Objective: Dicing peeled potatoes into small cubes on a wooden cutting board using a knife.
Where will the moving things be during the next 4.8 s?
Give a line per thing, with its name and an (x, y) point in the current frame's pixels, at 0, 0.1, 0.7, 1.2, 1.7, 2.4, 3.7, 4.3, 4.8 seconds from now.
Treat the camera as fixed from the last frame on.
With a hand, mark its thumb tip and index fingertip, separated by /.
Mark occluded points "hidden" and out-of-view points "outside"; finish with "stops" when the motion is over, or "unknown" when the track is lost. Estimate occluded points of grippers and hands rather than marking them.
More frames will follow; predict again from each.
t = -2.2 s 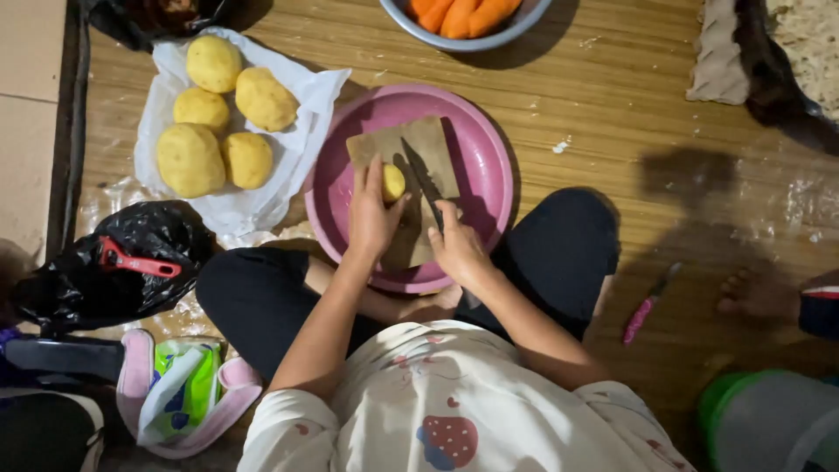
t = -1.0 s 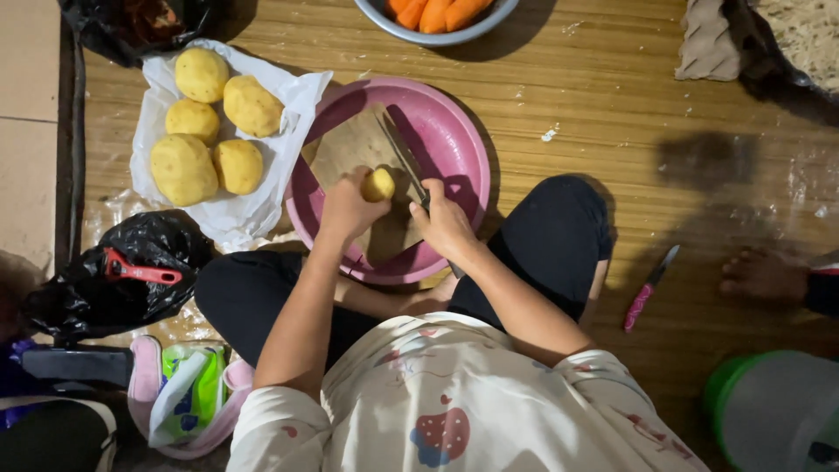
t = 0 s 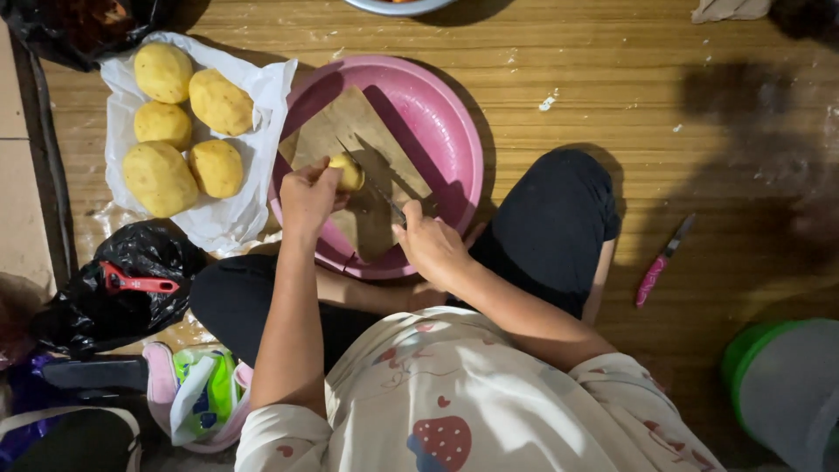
large dark kitchen knife: (385, 198) (387, 198) (393, 220) (391, 214) (392, 217) (393, 226) (388, 231) (386, 223) (409, 221)
right hand: (392, 230)/(406, 222) (394, 231)/(408, 225) (406, 256)/(422, 250) (403, 244)/(416, 233) (399, 247)/(414, 241) (402, 258)/(418, 252) (397, 264)/(413, 257) (392, 247)/(406, 241) (412, 250)/(429, 233)

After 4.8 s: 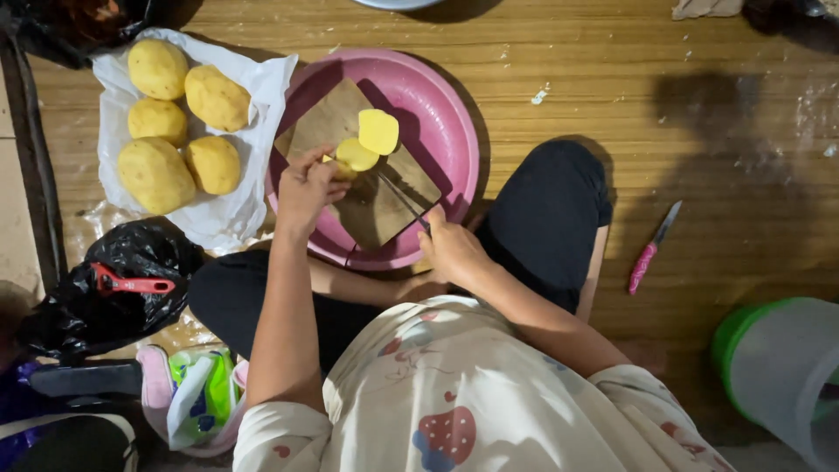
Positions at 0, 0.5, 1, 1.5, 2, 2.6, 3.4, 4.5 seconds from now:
large dark kitchen knife: (412, 208) (394, 212) (392, 211) (391, 221) (389, 214) (391, 204) (404, 218) (374, 93)
small peeled potato: (341, 164) (333, 175) (339, 174) (341, 173) (341, 168) (341, 168) (323, 142) (294, 186)
left hand: (334, 164)/(331, 147) (324, 166)/(315, 160) (345, 180)/(327, 162) (339, 176)/(327, 161) (339, 167)/(330, 154) (335, 174)/(329, 158) (332, 146)/(325, 136) (305, 180)/(268, 167)
right hand: (416, 237)/(431, 221) (397, 239)/(409, 229) (399, 240)/(415, 235) (405, 249)/(420, 244) (400, 241)/(415, 236) (398, 229)/(410, 222) (412, 247)/(427, 231) (378, 113)/(373, 85)

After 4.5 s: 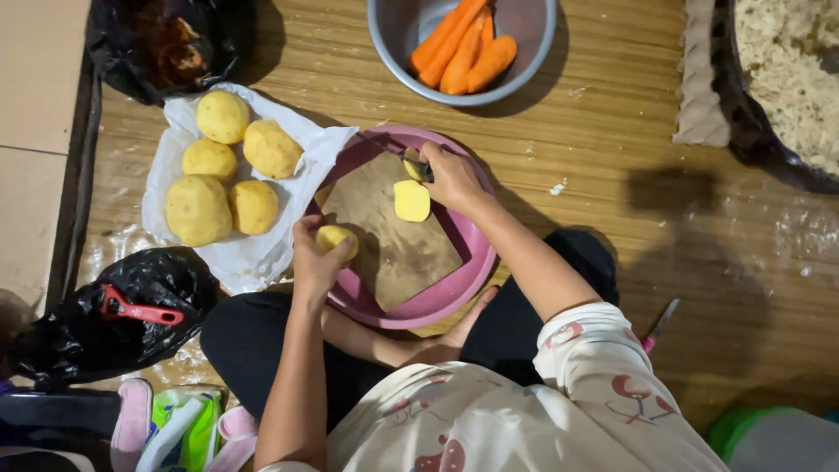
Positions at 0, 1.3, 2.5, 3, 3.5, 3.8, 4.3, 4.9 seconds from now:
large dark kitchen knife: (422, 169) (412, 236) (417, 234) (420, 236) (417, 241) (413, 234) (412, 242) (416, 248)
small peeled potato: (336, 240) (367, 244) (378, 213) stops
left hand: (349, 237)/(314, 219) (370, 250)/(348, 229) (394, 238)/(361, 193) (394, 235)/(364, 192) stops
right hand: (422, 186)/(423, 163) (418, 270)/(432, 245) (424, 274)/(423, 253) (437, 281)/(428, 249) (435, 287)/(425, 260) (428, 280)/(417, 249) (427, 286)/(420, 255) (429, 291)/(422, 260)

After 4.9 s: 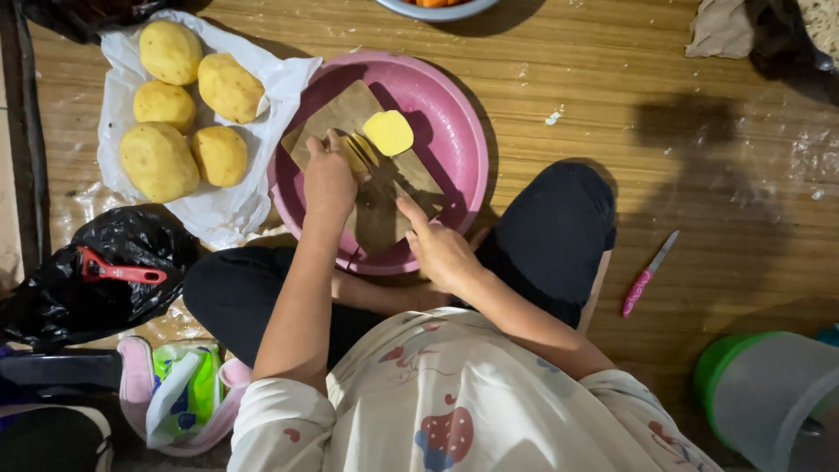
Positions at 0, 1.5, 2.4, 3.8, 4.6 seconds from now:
large dark kitchen knife: (392, 191) (386, 202) (372, 198) (373, 211) (359, 208)
left hand: (367, 177)/(328, 134) (361, 192)/(316, 139) (349, 186)/(323, 151) (344, 192)/(318, 151) (327, 176)/(332, 173)
right hand: (409, 238)/(399, 204) (406, 251)/(395, 215) (393, 244)/(382, 211) (397, 254)/(387, 227) (379, 255)/(371, 221)

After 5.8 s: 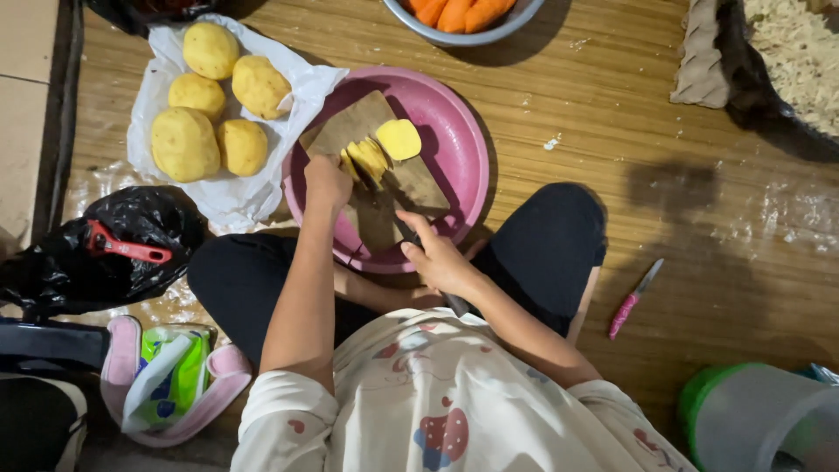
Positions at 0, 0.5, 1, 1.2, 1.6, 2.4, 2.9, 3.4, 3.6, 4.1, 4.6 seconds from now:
large dark kitchen knife: (400, 216) (422, 197) (421, 196) (419, 197) (420, 195) (432, 191) (428, 196) (416, 200) (415, 199) (410, 194) (398, 186)
left hand: (341, 169)/(342, 170) (386, 199)/(342, 148) (365, 181)/(345, 170) (353, 181)/(352, 160) (357, 177)/(351, 150) (399, 161)/(336, 135) (379, 165)/(351, 122) (374, 178)/(348, 115) (375, 184)/(333, 122) (371, 186)/(340, 146) (371, 185)/(342, 146)
right hand: (408, 248)/(395, 221) (431, 234)/(425, 202) (430, 235)/(424, 203) (428, 235)/(422, 202) (429, 235)/(423, 201) (441, 230)/(434, 197) (435, 232)/(430, 199) (424, 237)/(420, 203) (421, 237)/(417, 200) (423, 234)/(416, 198) (414, 225)/(404, 196)

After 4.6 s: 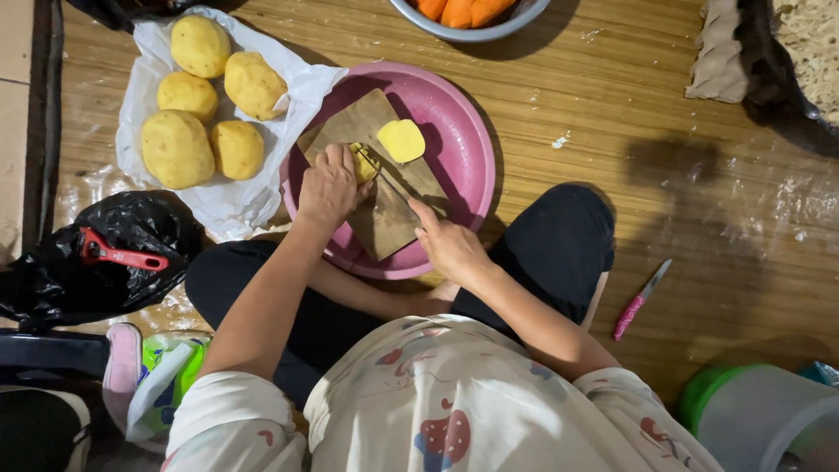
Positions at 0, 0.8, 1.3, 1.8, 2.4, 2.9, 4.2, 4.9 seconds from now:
large dark kitchen knife: (402, 195) (413, 206) (396, 201) (395, 192) (388, 187) (400, 203) (394, 213) (375, 206)
left hand: (373, 189)/(342, 149) (369, 186)/(343, 148) (369, 191)/(342, 148) (369, 189)/(341, 148) (365, 190)/(339, 149) (368, 189)/(332, 140) (358, 195)/(332, 157) (355, 192)/(328, 164)
right hand: (419, 237)/(408, 206) (433, 249)/(422, 221) (415, 245)/(406, 216) (415, 232)/(403, 205) (403, 225)/(393, 199) (418, 248)/(408, 215) (416, 254)/(407, 226) (389, 242)/(381, 217)

